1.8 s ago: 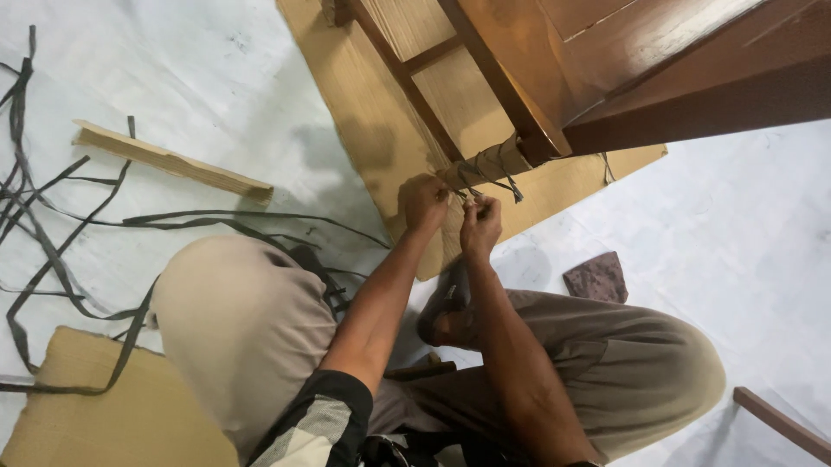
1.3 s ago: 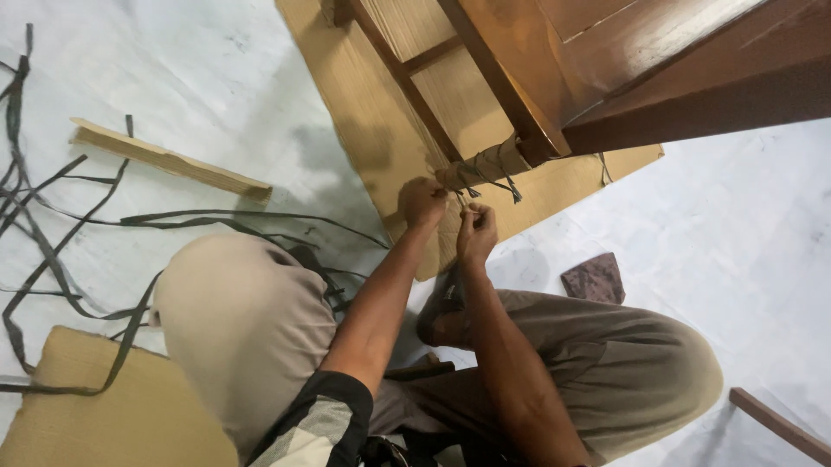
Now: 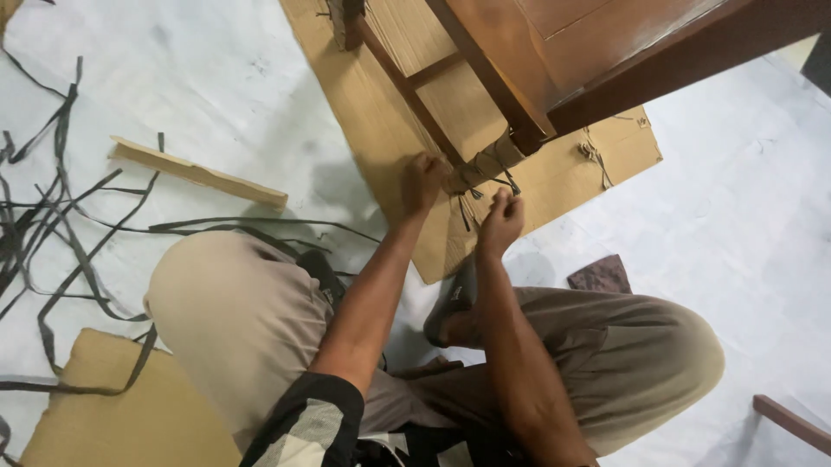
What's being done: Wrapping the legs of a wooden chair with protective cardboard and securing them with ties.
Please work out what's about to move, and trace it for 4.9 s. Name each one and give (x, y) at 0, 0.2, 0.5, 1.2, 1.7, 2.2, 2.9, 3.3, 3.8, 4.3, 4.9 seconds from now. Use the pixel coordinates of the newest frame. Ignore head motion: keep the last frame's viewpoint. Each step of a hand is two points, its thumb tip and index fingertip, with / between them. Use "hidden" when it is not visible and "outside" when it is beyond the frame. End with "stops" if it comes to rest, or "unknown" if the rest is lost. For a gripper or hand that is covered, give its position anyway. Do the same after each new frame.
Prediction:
brown wooden chair: (561, 45) (561, 45) (561, 45) (589, 42) (609, 32) (615, 20) (573, 22) outside stops
large flat cardboard sheet: (454, 106) (454, 106) (454, 106) (454, 106) (492, 109) (515, 113) (494, 126) (470, 110) stops
folded cardboard strip: (197, 174) (197, 174) (197, 174) (197, 174) (197, 174) (197, 174) (197, 174) (197, 174) (197, 174) (197, 174) (220, 159)
left hand: (445, 161)/(443, 166) (435, 108)/(438, 107) outside outside outside outside (533, 71)/(518, 79) (473, 146)/(459, 143) (381, 193)/(376, 190) (296, 165)/(273, 154) (323, 190)/(301, 193)
right hand: (503, 194)/(497, 200) (557, 168)/(550, 167) (681, 125)/(733, 74) (615, 93)/(730, 64) (670, 79)/(737, 55) (754, 65)/(802, 41) (811, 73)/(801, 56) (602, 150)/(646, 140) (401, 202)/(412, 188) (373, 222)/(377, 205) (390, 200)/(391, 194)

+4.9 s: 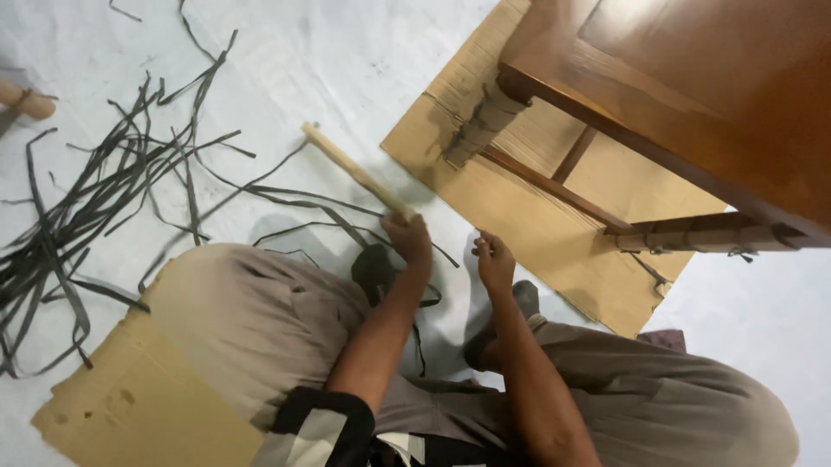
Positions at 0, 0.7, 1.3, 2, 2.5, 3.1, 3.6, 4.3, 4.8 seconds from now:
folded cardboard strip: (358, 174) (497, 249) (524, 256) (580, 222) (586, 205) (588, 196) (580, 192) (564, 190) (564, 190)
left hand: (417, 214)/(395, 211) (501, 312)/(495, 303) (510, 277)/(501, 270) (531, 212)/(546, 199) (553, 189)/(566, 180) (549, 189)/(564, 180) (524, 174)/(544, 168) (474, 239)/(486, 226) (409, 243)/(414, 234)
right hand: (480, 241)/(481, 234) (495, 237)/(503, 228) (501, 241)/(508, 232) (591, 226)/(587, 236) (601, 224)/(591, 232) (600, 217)/(613, 219) (584, 208)/(599, 199) (524, 235)/(530, 219) (428, 260)/(429, 249)

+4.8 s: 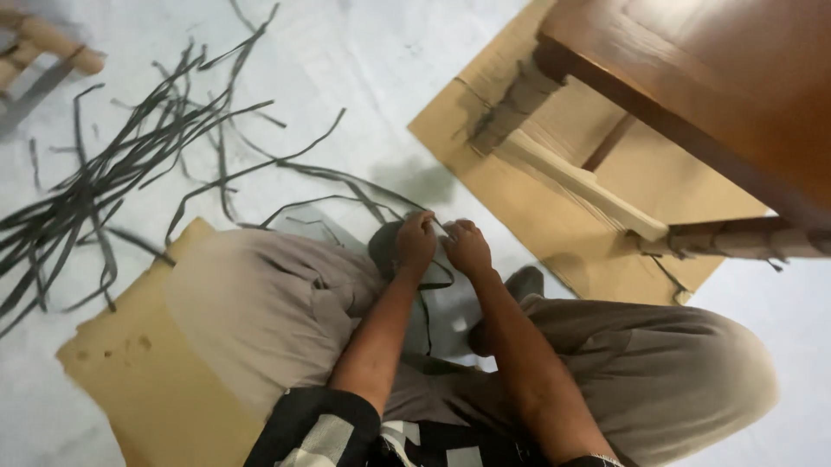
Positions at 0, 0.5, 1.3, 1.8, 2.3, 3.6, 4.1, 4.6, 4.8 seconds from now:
bunch of short black ties: hidden hidden hidden (233, 72) (233, 72) (214, 11) (232, 60) (225, 59) (213, 101)
left hand: (427, 222)/(433, 214) (378, 230)/(383, 224) (235, 189)/(245, 180) (147, 222)/(152, 208) (231, 212)/(209, 193) (257, 206)/(222, 179) (190, 179)/(182, 174) (161, 168)/(167, 164) (219, 161)/(219, 151)
right hand: (444, 239)/(446, 230) (389, 229)/(389, 225) (342, 222)/(336, 212) (316, 101)/(309, 89) (261, 62)/(262, 37) (208, 18)/(195, 3) (246, 74)/(241, 71) (231, 69)/(232, 68) (232, 110)/(213, 99)

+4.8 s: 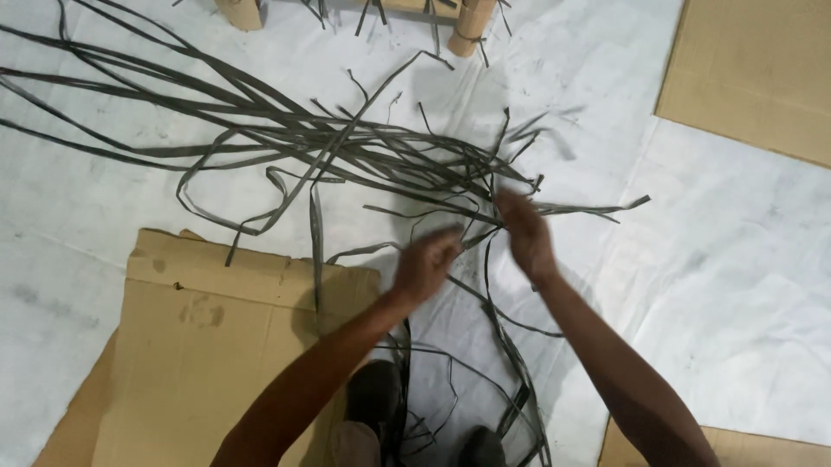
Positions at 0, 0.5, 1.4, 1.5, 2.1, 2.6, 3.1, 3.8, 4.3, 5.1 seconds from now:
bunch of short black ties: (500, 188) (439, 249) (411, 248) (414, 248) (365, 248) (344, 247) (386, 250) (358, 244) (381, 265) (374, 273)
left hand: (454, 246)/(461, 235) (443, 252)/(446, 262) (416, 240)/(413, 248) (423, 244)/(421, 256) (363, 248)/(371, 252) (341, 248)/(352, 251) (384, 237)/(395, 249) (355, 244)/(372, 251) (379, 266)/(393, 278) (375, 278)/(387, 295)
right hand: (516, 234)/(505, 192) (438, 277)/(436, 268) (454, 248)/(454, 248) (433, 283)/(434, 282) (460, 200)/(463, 171) (485, 186)/(490, 189) (409, 279)/(405, 277) (500, 201)/(495, 204) (439, 280)/(436, 277) (438, 239)/(434, 214)

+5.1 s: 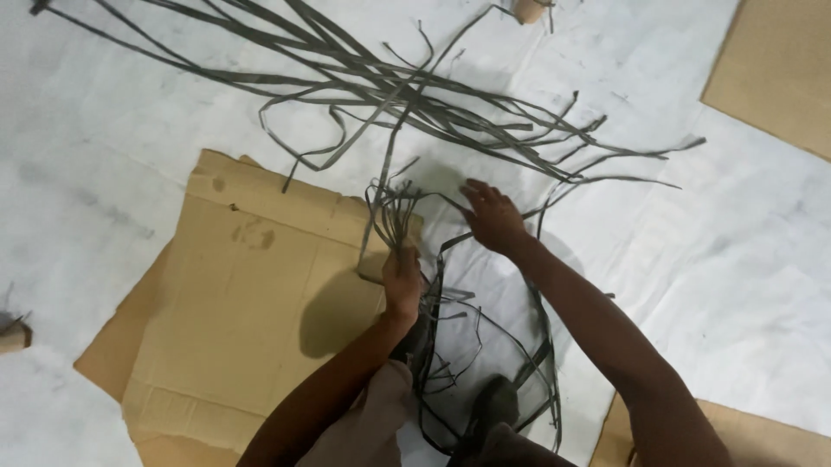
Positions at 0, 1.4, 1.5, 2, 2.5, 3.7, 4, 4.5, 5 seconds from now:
bunch of short black ties: (399, 240) (409, 239) (442, 261) (487, 295) (466, 292) (605, 350) outside outside (558, 393)
left hand: (404, 242)/(413, 260) (422, 243)/(428, 252) (457, 263)/(460, 272) (498, 306)/(495, 311) (477, 271)/(485, 283) (627, 310)/(609, 334) (781, 459)/(733, 453) outside/(807, 457) (558, 398)/(556, 393)
right hand: (464, 214)/(464, 189) (447, 226)/(445, 226) (461, 239)/(449, 248) (514, 261)/(503, 267) (499, 281)/(494, 277) (662, 465)/(646, 434) outside outside outside/(593, 465)

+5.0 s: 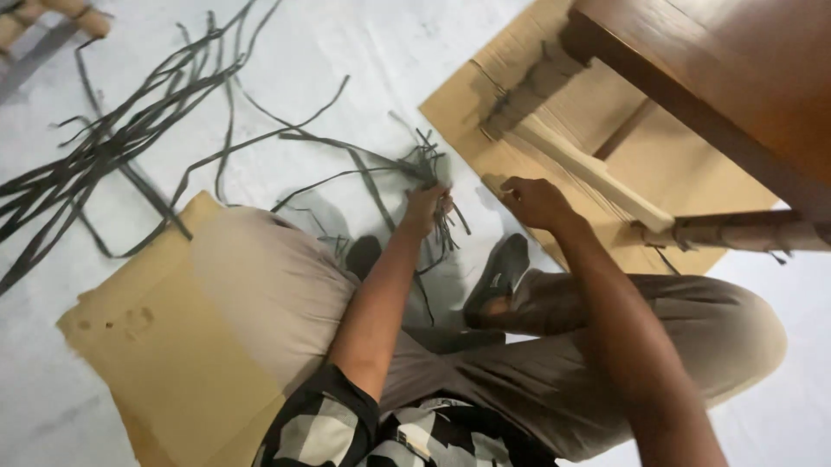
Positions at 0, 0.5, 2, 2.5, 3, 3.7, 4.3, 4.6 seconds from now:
folded cardboard strip: (593, 175) (593, 175) (593, 175) (593, 175) (626, 181) (583, 187) (600, 188) (594, 188)
bunch of short black ties: (432, 188) (449, 196) (490, 202) (490, 202) (490, 202) hidden hidden hidden
single black tie: hidden hidden (546, 208) (583, 216) (610, 281) (595, 265) (616, 245) (617, 245)
left hand: (447, 188)/(444, 187) (460, 196)/(458, 199) (550, 207)/(539, 203) (592, 215)/(584, 215) (647, 227)/(660, 218) (611, 228)/(622, 220) (644, 224)/(641, 217) (644, 226)/(634, 219)
right hand: (503, 199)/(506, 192) (482, 218)/(483, 219) (554, 224)/(551, 228) (575, 235)/(570, 238) (597, 288)/(587, 297) (594, 269)/(586, 274) (635, 244)/(632, 245) (641, 237)/(630, 243)

